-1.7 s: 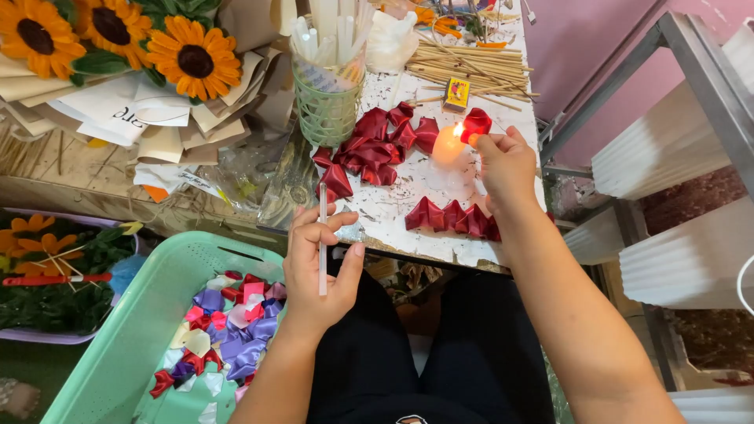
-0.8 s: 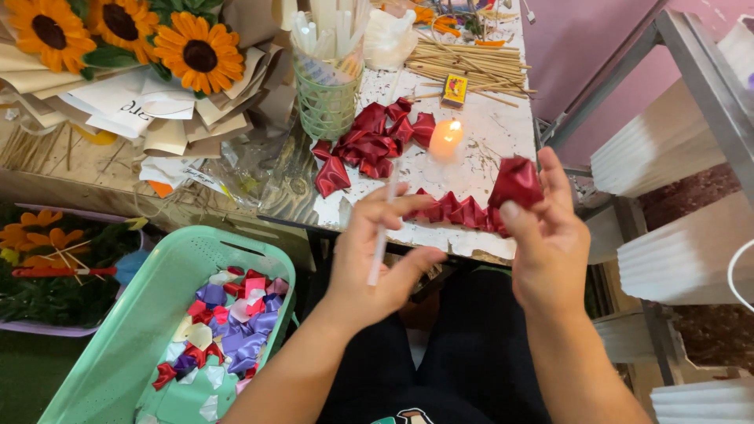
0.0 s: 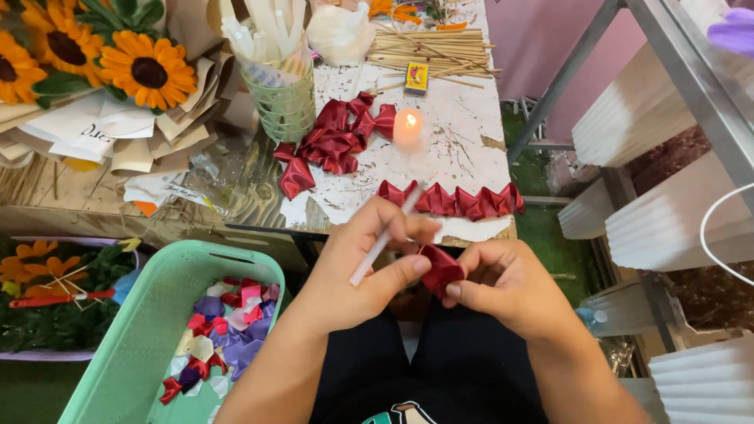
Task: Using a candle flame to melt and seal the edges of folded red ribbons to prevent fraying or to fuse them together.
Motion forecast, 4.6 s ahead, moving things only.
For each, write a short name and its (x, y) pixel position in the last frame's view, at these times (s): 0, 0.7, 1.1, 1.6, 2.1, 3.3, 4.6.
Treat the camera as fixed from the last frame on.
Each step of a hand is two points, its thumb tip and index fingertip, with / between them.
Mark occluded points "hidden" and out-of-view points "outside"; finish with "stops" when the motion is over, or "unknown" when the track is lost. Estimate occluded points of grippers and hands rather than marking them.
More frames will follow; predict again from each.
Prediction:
translucent glue stick: (386, 234) (287, 204) (322, 183) (337, 190) (328, 190) (360, 202) (380, 102)
folded red ribbon petal: (439, 270) (341, 213) (361, 197) (365, 198) (364, 200) (390, 196) (393, 194)
left hand: (429, 261)/(402, 243) (326, 202)/(301, 206) (349, 184)/(333, 183) (356, 189)/(348, 194) (349, 192)/(339, 191) (377, 194)/(374, 188) (393, 99)/(396, 127)
right hand: (441, 293)/(451, 286) (403, 212)/(404, 193) (388, 225)/(386, 210) (381, 232)/(379, 201) (373, 241)/(372, 208) (410, 213)/(418, 214) (377, 223)/(390, 199)

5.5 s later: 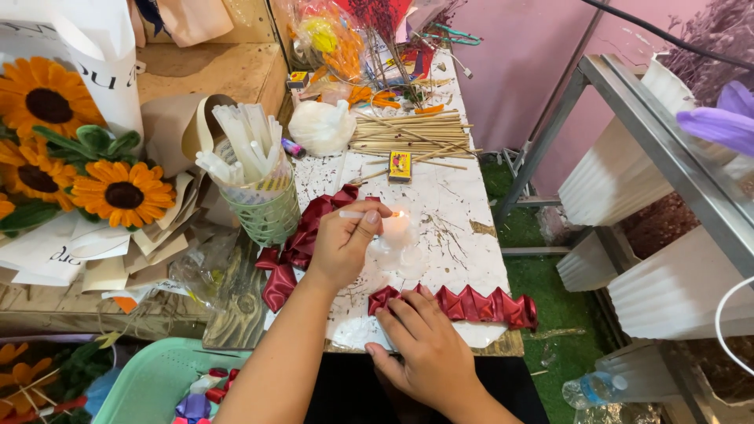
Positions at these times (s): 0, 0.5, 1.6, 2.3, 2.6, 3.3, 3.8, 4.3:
translucent glue stick: (363, 214) (342, 293) (241, 300) (291, 320) (374, 321) (388, 358) (377, 306) (359, 307)
chain of red ribbon petals: (456, 304) (456, 304) (456, 304) (457, 314) (429, 309) stops
folded red ribbon petal: (279, 286) (279, 286) (280, 283) (352, 326) (421, 302) (423, 305) (422, 307) (414, 306)
left hand: (373, 213)/(385, 231) (363, 299)/(367, 306) (275, 302)/(252, 295) (330, 325)/(306, 334) (405, 303)/(393, 312) (426, 330)/(394, 335) (415, 312)/(393, 313) (400, 304)/(379, 309)
right hand: (367, 343)/(379, 314) (367, 345)/(378, 320) (367, 348)/(375, 322) (404, 338)/(397, 312) (433, 330)/(429, 286) (441, 299)/(447, 269) (430, 307)/(444, 276) (426, 305)/(444, 270)

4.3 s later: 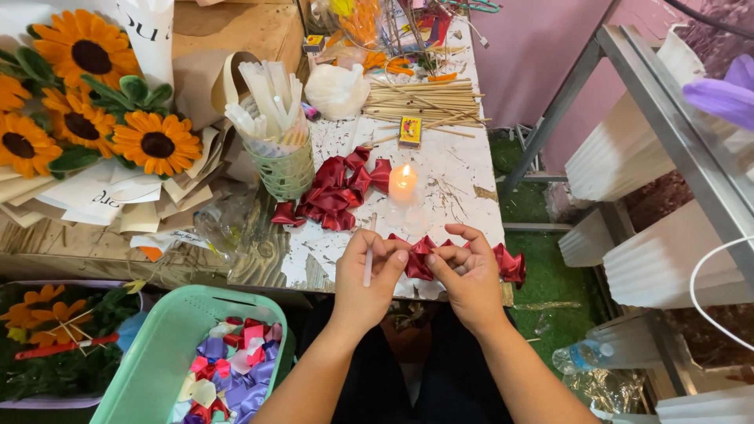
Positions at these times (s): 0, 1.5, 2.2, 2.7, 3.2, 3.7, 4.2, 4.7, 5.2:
translucent glue stick: (369, 253) (400, 270) (401, 281) (400, 279) (400, 276) (400, 276) (370, 291) (408, 261) (311, 270)
chain of red ribbon petals: (457, 256) (457, 256) (457, 256) (457, 256) (457, 256) (457, 256) (457, 256) (457, 256) (442, 261)
folded red ribbon petal: (418, 259) (431, 255) (419, 194) (416, 190) (415, 189) (460, 243) (429, 268) (427, 282) (369, 242)
left hand: (406, 253)/(387, 256) (413, 303)/(412, 288) (424, 302)/(411, 278) (424, 302)/(411, 284) (423, 303)/(410, 289) (424, 302)/(412, 275) (384, 286)/(386, 274) (417, 279)/(411, 256) (356, 251)/(325, 260)
right hand: (429, 257)/(447, 228) (442, 245)/(448, 228) (419, 187)/(420, 181) (415, 181)/(417, 178) (412, 180)/(416, 178) (458, 239)/(453, 225) (430, 259)/(429, 251) (422, 276)/(420, 262) (400, 281)/(393, 268)

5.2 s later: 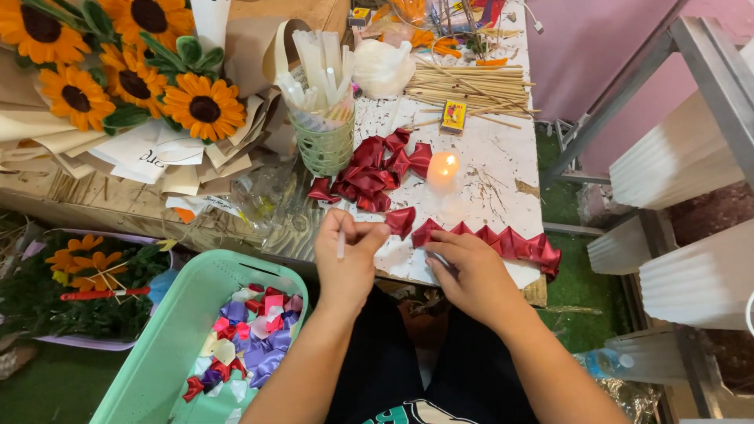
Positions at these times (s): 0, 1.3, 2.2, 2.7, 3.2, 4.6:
translucent glue stick: (342, 241) (388, 243) (405, 275) (411, 152) (413, 162) (380, 205)
folded red ribbon petal: (401, 220) (411, 227) (409, 223) (427, 223) stops
left hand: (388, 227)/(357, 233) (393, 235)/(383, 233) (403, 252)/(401, 253) (382, 144)/(419, 148) (434, 142)/(426, 172) (409, 215)/(395, 214)
right hand: (429, 261)/(423, 248) (422, 263)/(425, 236) (410, 276)/(411, 233) (406, 279)/(420, 234) stops

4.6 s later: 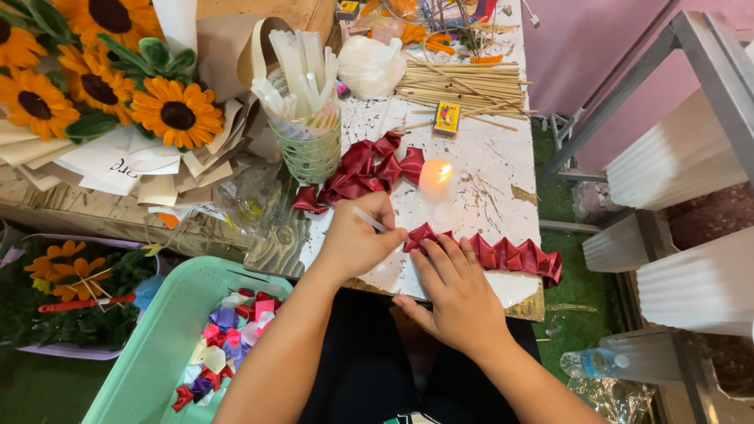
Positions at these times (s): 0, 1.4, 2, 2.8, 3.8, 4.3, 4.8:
translucent glue stick: (370, 220) (369, 226) (405, 218) (405, 166) (406, 169) (371, 182) (383, 248)
folded red ribbon petal: (309, 200) (386, 255) (392, 250) (401, 241) stops
left hand: (401, 230)/(387, 230) (377, 242)/(383, 244) (396, 241)/(405, 236) (426, 146)/(438, 172) (424, 149)/(435, 174) (395, 160)/(406, 198) (405, 232)/(383, 245)
right hand: (395, 299)/(414, 253) (398, 299)/(414, 258) (397, 302)/(417, 248) (415, 308)/(411, 249) (416, 305)/(409, 246) (414, 311)/(405, 250) (419, 304)/(399, 253)

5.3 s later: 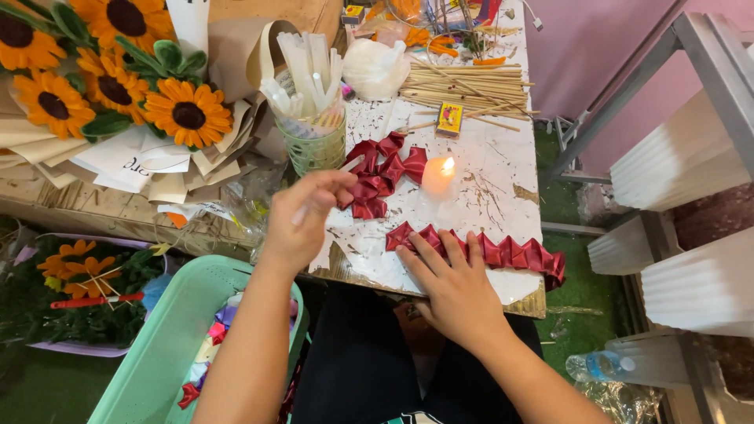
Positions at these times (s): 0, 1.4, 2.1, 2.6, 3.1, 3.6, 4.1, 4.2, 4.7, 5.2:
translucent glue stick: (325, 191) (352, 221) (347, 204) (393, 159) (401, 170) (402, 169) (355, 217) (354, 216) (372, 239) (322, 217)
folded red ribbon petal: (369, 207) (391, 232) stops
left hand: (333, 194)/(355, 182) (376, 239)/(366, 229) (374, 213)/(367, 203) (415, 142)/(426, 156) (424, 156)/(434, 168) (423, 154)/(432, 170) (388, 228)/(363, 229) (387, 227)/(363, 227) (385, 233)/(387, 235) (325, 206)/(351, 196)
right hand: (421, 300)/(402, 250) (420, 300)/(408, 250) (405, 306)/(402, 242) (410, 306)/(400, 244) (408, 301)/(407, 240) (408, 302)/(406, 244) (409, 303)/(405, 245) (408, 304)/(403, 245) (406, 303)/(399, 247) (406, 297)/(397, 247)

